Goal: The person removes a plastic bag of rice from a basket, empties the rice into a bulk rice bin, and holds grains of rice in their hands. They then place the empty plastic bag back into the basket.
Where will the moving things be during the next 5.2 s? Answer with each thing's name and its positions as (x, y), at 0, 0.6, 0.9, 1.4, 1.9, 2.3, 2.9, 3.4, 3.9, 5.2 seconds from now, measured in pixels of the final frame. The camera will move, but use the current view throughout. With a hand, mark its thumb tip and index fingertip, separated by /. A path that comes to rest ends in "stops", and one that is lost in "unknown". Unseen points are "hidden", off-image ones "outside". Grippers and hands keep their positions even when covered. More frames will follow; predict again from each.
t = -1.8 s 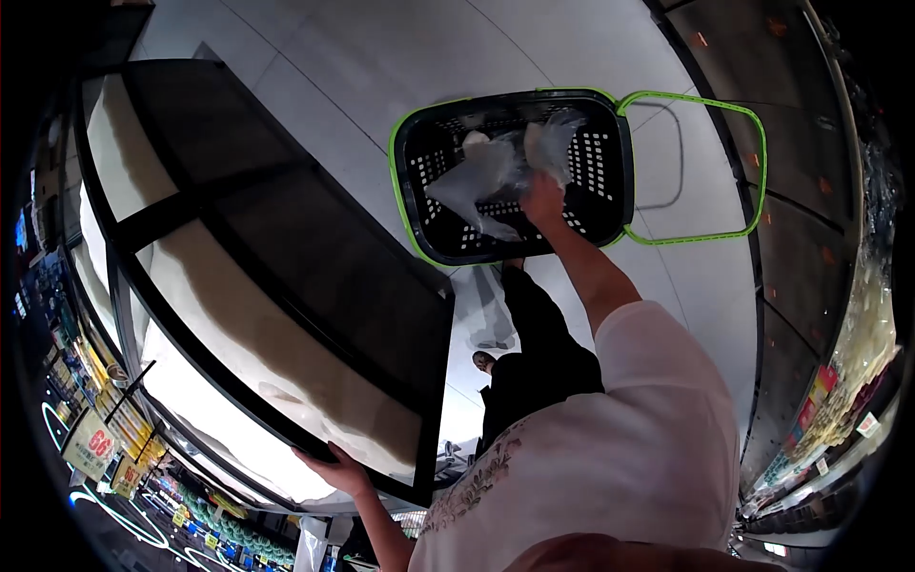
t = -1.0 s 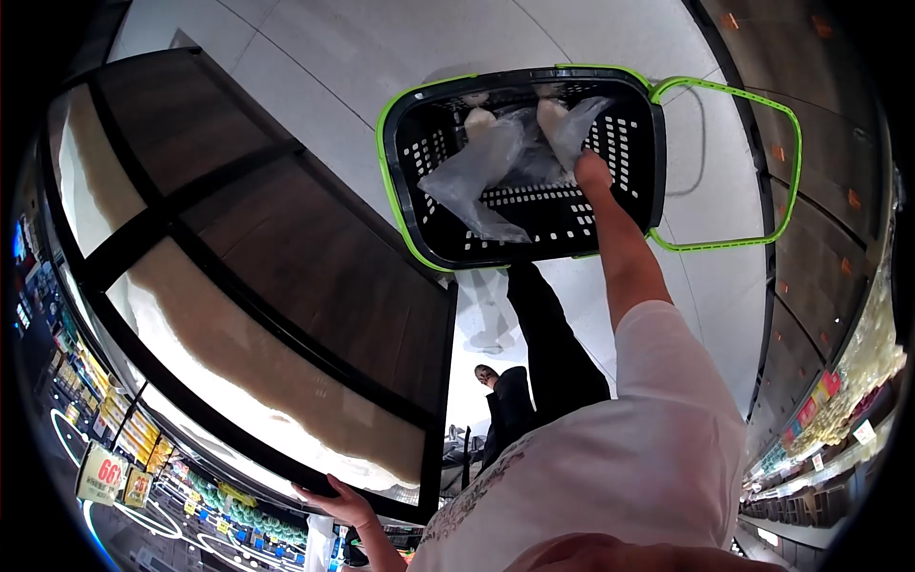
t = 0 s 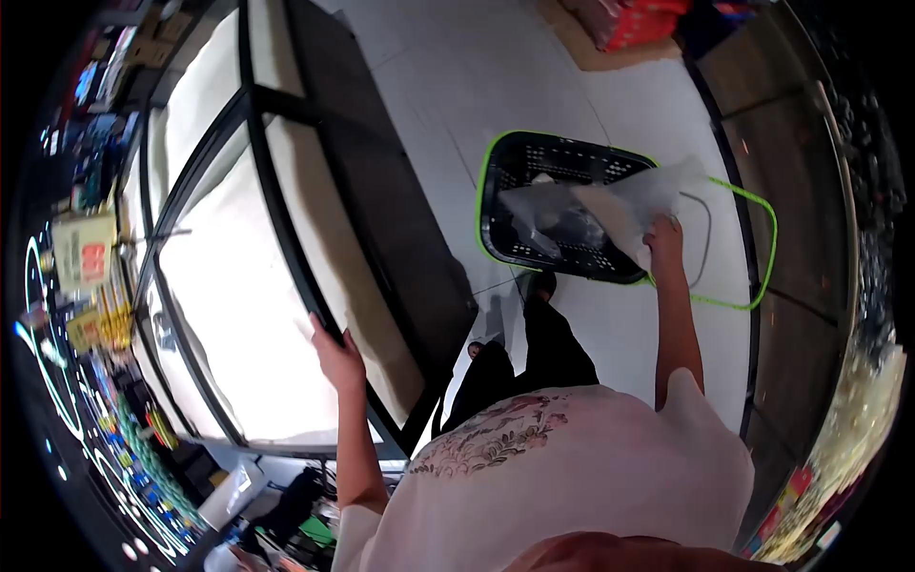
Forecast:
clear plastic bag: (633, 207) (416, 390) (286, 478) (263, 470) (231, 406) (236, 413) (248, 432) (245, 449) (258, 442) (277, 426)
left hand: (346, 332)/(312, 314) (356, 383)/(319, 376) (289, 437)/(312, 414) (260, 443)/(255, 423) (245, 419)/(255, 404) (251, 418)/(256, 418) (252, 451)/(268, 453) (243, 464)/(260, 469) (256, 470)/(270, 479) (246, 457)/(262, 461)
right hand: (657, 215)/(653, 213) (501, 533)/(485, 480) (256, 556)/(246, 557) (237, 488)/(233, 491) (250, 437)/(248, 431) (269, 453)/(267, 443) (268, 453)/(262, 427) (249, 439)/(240, 430) (268, 433)/(268, 423) (285, 368)/(280, 370)

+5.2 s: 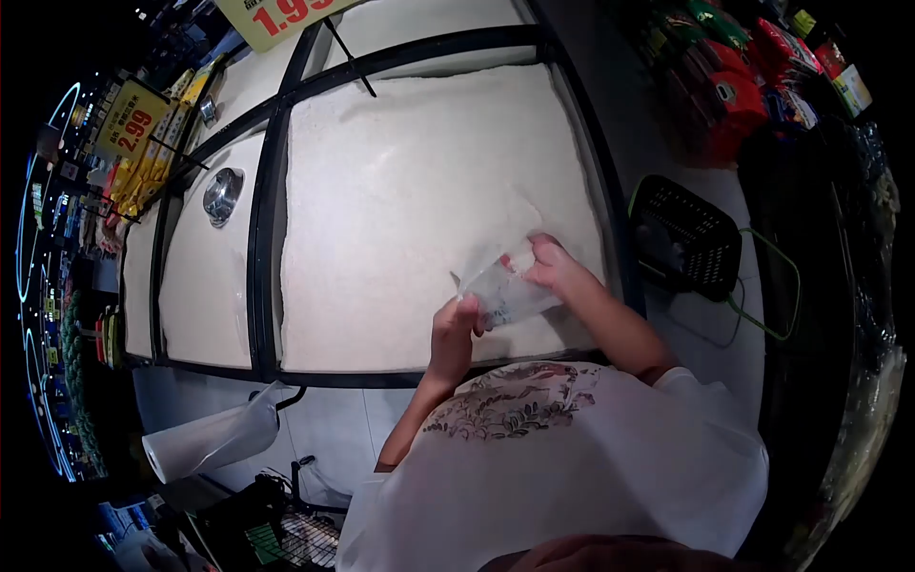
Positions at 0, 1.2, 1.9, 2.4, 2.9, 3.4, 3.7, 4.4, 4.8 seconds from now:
clear plastic bag: (500, 289) (480, 281) (494, 280) (495, 277) (482, 287) (505, 273) stops
handful of white rice: (523, 262) (521, 264) (526, 270) (524, 269) (523, 277) (513, 285) (428, 270) (361, 270) (362, 287)
left hand: (471, 297)/(480, 321) (449, 298)/(469, 309) (505, 325)/(500, 350) (507, 327)/(499, 320) (444, 297)/(447, 299) (445, 304)/(434, 282) (377, 270)/(395, 231) (318, 298)/(319, 267) (335, 287)/(335, 257)
right hand: (520, 234)/(502, 239) (542, 236)/(507, 234) (534, 246)/(513, 245) (534, 244)/(509, 244) (538, 245)/(503, 244) (524, 253)/(496, 253) (435, 230)/(409, 233) (374, 220)/(338, 238) (346, 239)/(320, 264)

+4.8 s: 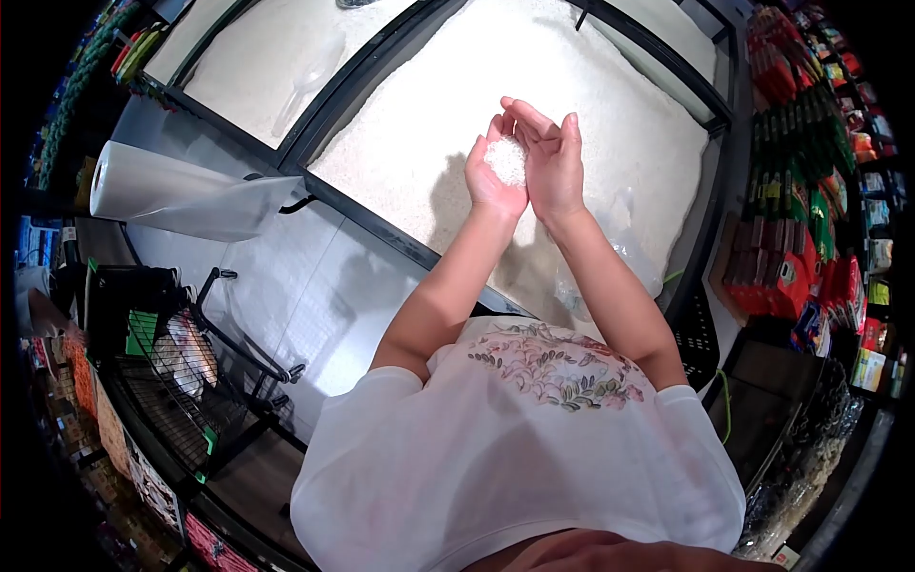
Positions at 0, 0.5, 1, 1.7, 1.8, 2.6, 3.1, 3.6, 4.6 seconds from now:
clear plastic bag: (618, 257) (618, 257) (618, 257) (618, 257) (618, 257) (618, 257) (587, 259) (599, 229) (638, 213)
handful of white rice: (505, 159) (439, 176) (434, 175) (468, 158) (468, 157) hidden hidden hidden hidden
handful of white rice: hidden hidden (499, 187) (516, 158) (516, 157) hidden hidden hidden hidden
left hand: (483, 136)/(503, 113) (420, 159)/(431, 140) (418, 157)/(427, 142) (450, 138)/(463, 123) (450, 137)/(463, 121) (435, 175)/(439, 176) (559, 287)/(563, 259) (647, 280)/(655, 280) (589, 232)/(590, 215)
right hand: (574, 114)/(513, 106) (555, 179)/(541, 177) (518, 171)/(495, 170) (559, 145)/(515, 132) (559, 144)/(515, 131) (640, 257)/(651, 242) (633, 270)/(631, 256) (586, 280)/(598, 248) (698, 242)/(688, 213)

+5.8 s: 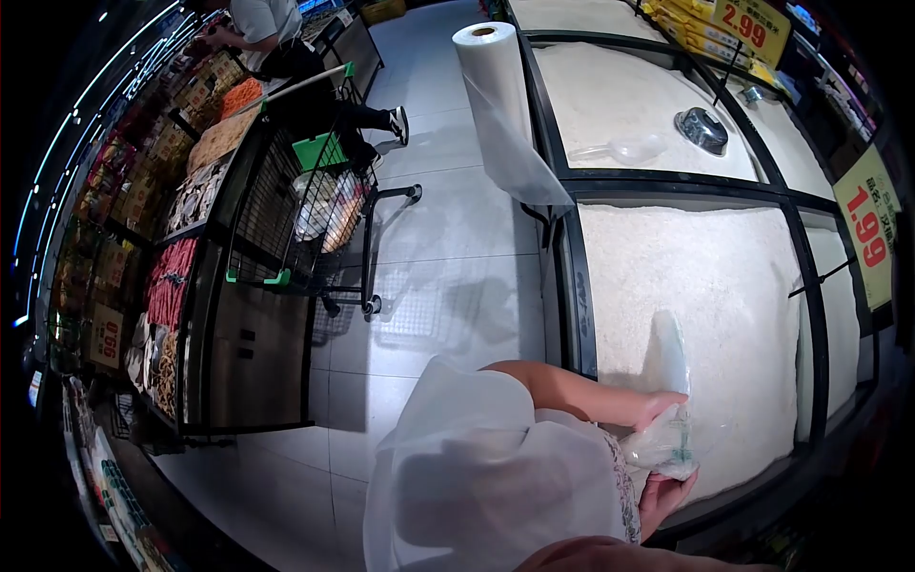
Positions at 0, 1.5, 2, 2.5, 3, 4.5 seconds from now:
clear plastic bag: (662, 415) (692, 414) (696, 416) (694, 440) (682, 448) (726, 480)
left hand: (691, 400)/(695, 422) (639, 385)/(644, 377) (642, 402)/(654, 389) (643, 454)/(664, 441) (649, 440)/(651, 442) (652, 470)/(653, 461)
right hand: (700, 465)/(692, 444) (657, 414)/(678, 403) (694, 441)/(694, 441) (691, 455)/(713, 451) (663, 442)/(685, 436) (779, 500)/(778, 486)

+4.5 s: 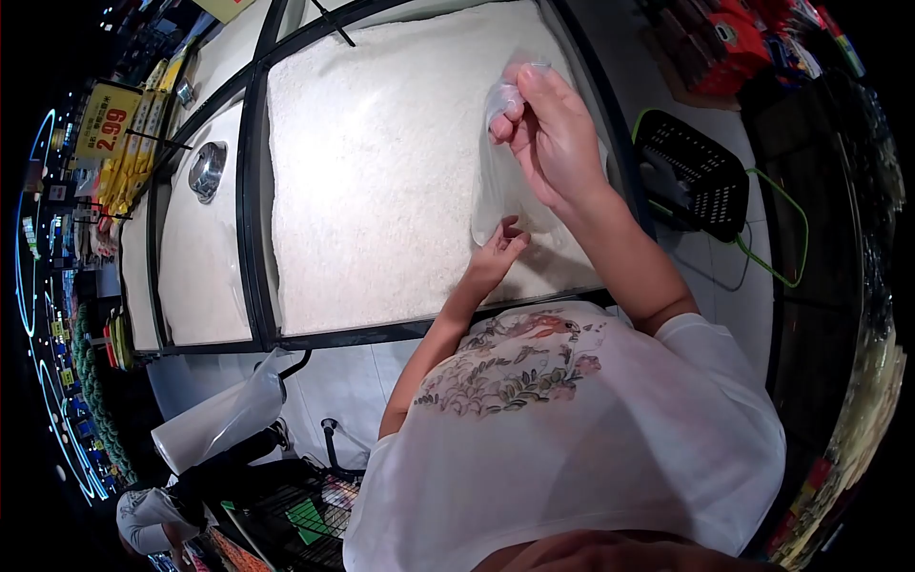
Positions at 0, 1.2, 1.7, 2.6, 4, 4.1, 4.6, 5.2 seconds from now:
clear plastic bag: (505, 179) (491, 179) (481, 179) (385, 138) (393, 176) (434, 135) (367, 198) (379, 157)
left hand: (526, 237)/(521, 226) (436, 218)/(443, 215) (397, 215)/(399, 215) (187, 186)/(190, 191) (478, 247)/(467, 227) (459, 259)/(434, 240) (322, 236)/(390, 149) (396, 201)/(398, 179)
right hand: (535, 69)/(507, 81) (526, 101)/(511, 119) (555, 94)/(544, 109) (610, 23)/(602, 35) (458, 173)/(443, 122) (508, 125)/(499, 65) (496, 257)/(470, 204) (492, 258)/(477, 171)

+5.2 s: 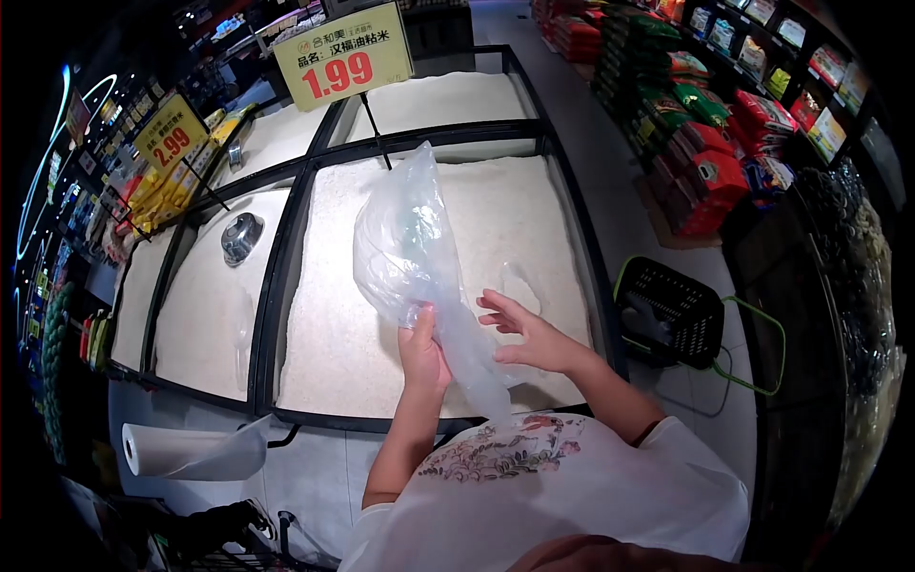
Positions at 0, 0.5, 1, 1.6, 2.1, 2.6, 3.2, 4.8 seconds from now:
clear plastic bag: (422, 272) (418, 319) (709, 279) (794, 396) (788, 438) (782, 365) (748, 298) (706, 316)
left hand: (428, 306)/(431, 291) (365, 325)/(355, 305) (478, 403)/(479, 393) (509, 402)/(503, 404) (504, 399)/(502, 401) (494, 359)/(480, 343) (467, 306)/(474, 313) (611, 271)/(596, 243)
right hand: (494, 356)/(490, 295) (486, 378)/(476, 361) (646, 359)/(644, 341) (742, 442)/(738, 432) (749, 458)/(747, 447) (754, 387)/(750, 376) (729, 332)/(721, 325) (703, 336)/(696, 340)

